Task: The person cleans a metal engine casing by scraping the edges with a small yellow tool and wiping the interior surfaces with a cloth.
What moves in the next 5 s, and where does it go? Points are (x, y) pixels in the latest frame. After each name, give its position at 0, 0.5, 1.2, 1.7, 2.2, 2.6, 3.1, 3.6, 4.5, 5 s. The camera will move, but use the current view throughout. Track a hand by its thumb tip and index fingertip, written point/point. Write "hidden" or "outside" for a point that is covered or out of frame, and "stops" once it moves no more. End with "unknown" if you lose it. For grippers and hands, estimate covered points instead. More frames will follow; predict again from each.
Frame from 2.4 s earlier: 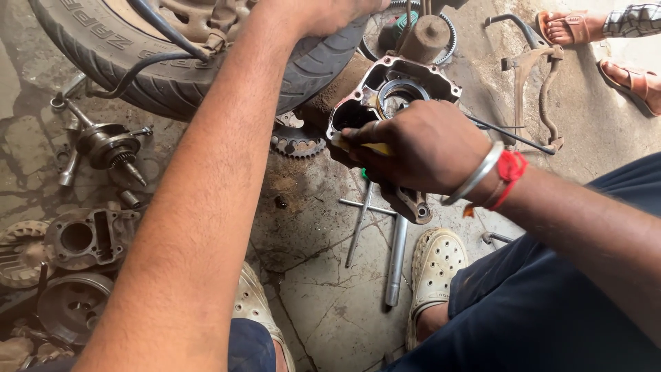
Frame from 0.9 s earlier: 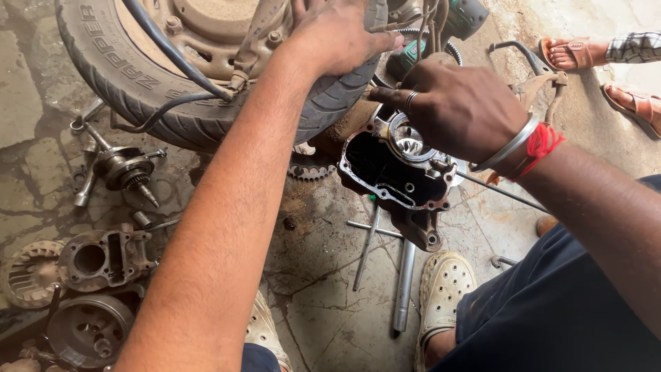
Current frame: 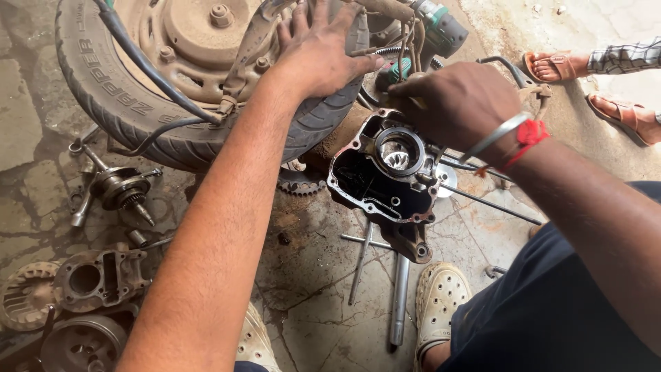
small yellow scraper tool: (415, 101) (405, 101) (391, 100) (393, 100) hidden hidden hidden hidden hidden hidden
right hand: (394, 106)/(396, 96) (384, 107)/(384, 98) (377, 103)/(415, 99) (378, 106)/(400, 102) (376, 103)/(412, 98) (372, 109)/(399, 110) (366, 131)/(381, 130) (380, 107)/(391, 99) (377, 108)/(395, 106) (362, 120)/(378, 107)

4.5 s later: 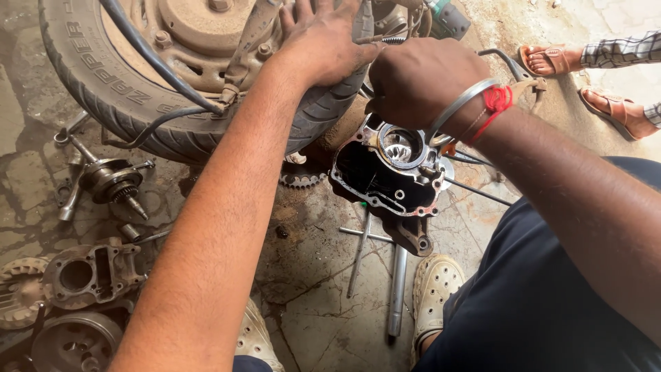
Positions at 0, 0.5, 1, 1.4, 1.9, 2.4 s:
small yellow scraper tool: hidden hidden hidden hidden (366, 129) (380, 95)
right hand: (381, 100)/(398, 97) (366, 111)/(381, 98) (364, 111)/(380, 102) (367, 122)/(382, 104) (360, 132)/(381, 129) (382, 103)/(385, 91)

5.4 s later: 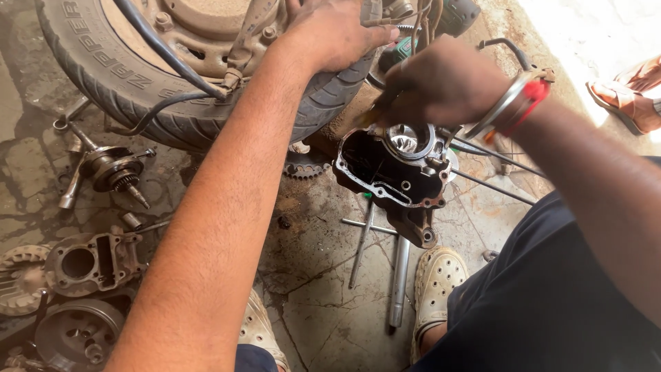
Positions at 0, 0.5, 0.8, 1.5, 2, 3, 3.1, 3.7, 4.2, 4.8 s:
small yellow scraper tool: (374, 116) (372, 121) (372, 113) (355, 133) (365, 124) (360, 130) (354, 139) (345, 176) (379, 197) hidden
left hand: (398, 34)/(359, 17) (394, 36)/(364, 1) (395, 37)/(361, 3) (393, 33)/(359, 11) (391, 32)/(356, 14) (394, 31)/(362, 18) (395, 31)/(360, 19) (395, 31)/(364, 17) (380, 34)/(345, 3) (374, 38)/outside
right hand: (376, 123)/(383, 109) (379, 128)/(386, 112) (378, 120)/(388, 107) (367, 133)/(368, 124) (378, 126)/(376, 113) (372, 133)/(372, 120) (370, 138)/(371, 122) (349, 191)/(346, 177) (381, 216)/(383, 192) (366, 150)/(351, 138)

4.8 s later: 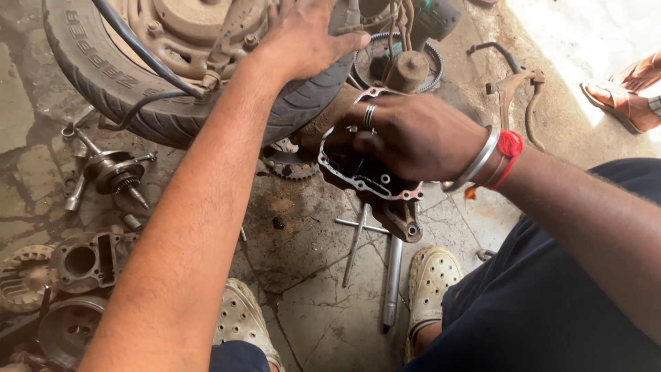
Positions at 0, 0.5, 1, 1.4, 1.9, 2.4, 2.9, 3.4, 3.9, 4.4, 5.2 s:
small yellow scraper tool: hidden hidden hidden (387, 86) (377, 106) (415, 83) (408, 87) (409, 89) (407, 89) (406, 92) (402, 92)
right hand: (358, 151)/(343, 139) (382, 102)/(372, 91) (423, 69)/(412, 62) (390, 99)/(398, 84) (380, 115)/(381, 103) (414, 93)/(422, 77) (409, 95)/(416, 80) (414, 99)/(424, 88) (414, 100)/(424, 87) (410, 99)/(417, 86) (407, 99)/(410, 94)

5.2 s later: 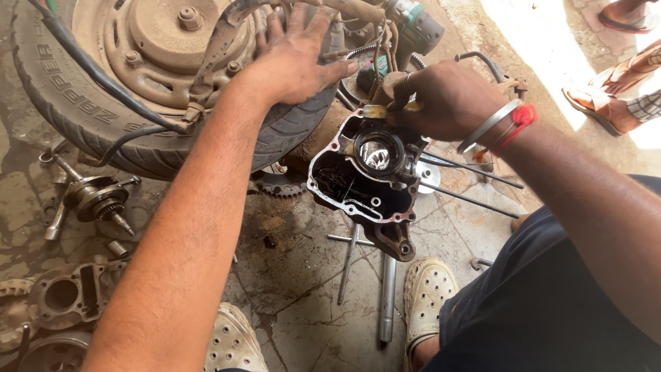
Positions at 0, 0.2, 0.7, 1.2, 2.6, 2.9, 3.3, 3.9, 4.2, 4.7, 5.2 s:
small yellow scraper tool: (386, 110) (367, 123) (399, 125) (390, 110) (378, 115) (364, 122) (373, 118) (388, 111) (378, 126) (365, 122) (357, 138)
left hand: (353, 71)/(327, 2) (354, 69)/(326, 4) (352, 78)/(318, 25) (335, 90)/(304, 43) (340, 62)/(300, 12) (339, 66)/(301, 13) (338, 66)/(301, 11) (338, 61)/(299, 11) (340, 61)/(300, 10) stops
right hand: (392, 117)/(395, 111) (369, 127)/(375, 122) (397, 135)/(402, 109) (396, 119)/(408, 109) (374, 127)/(371, 119) (370, 138)/(369, 134) (363, 117)/(366, 124) (397, 127)/(400, 109) (384, 140)/(383, 117) (361, 133)/(354, 124) (360, 142)/(352, 131)

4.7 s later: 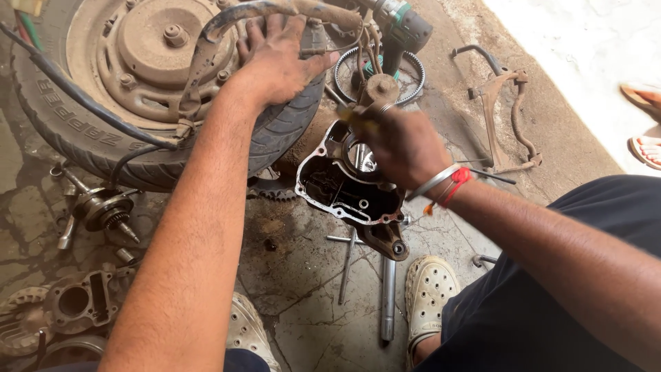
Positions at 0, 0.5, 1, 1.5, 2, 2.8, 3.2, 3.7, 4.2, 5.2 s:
small yellow scraper tool: (357, 121) (350, 136) (342, 140) (345, 142) (342, 143) (348, 134) (356, 107) (338, 217) (322, 306) (338, 138)
left hand: (332, 61)/(296, 14) (334, 60)/(298, 14) (333, 57)/(297, 11) (335, 58)/(299, 7) (334, 56)/outside (333, 56)/(297, 1) (334, 55)/(300, 2) (330, 53)/(294, 2) (332, 52)/(296, 2) (332, 53)/outside
right hand: (353, 131)/(347, 123) (353, 139)/(346, 129) (357, 144)/(347, 134) (355, 141)/(346, 130) (349, 146)/(340, 133) (347, 148)/(334, 135) (350, 124)/(346, 101) (319, 219)/(349, 205) (356, 298)/(352, 286) (342, 143)/(353, 141)

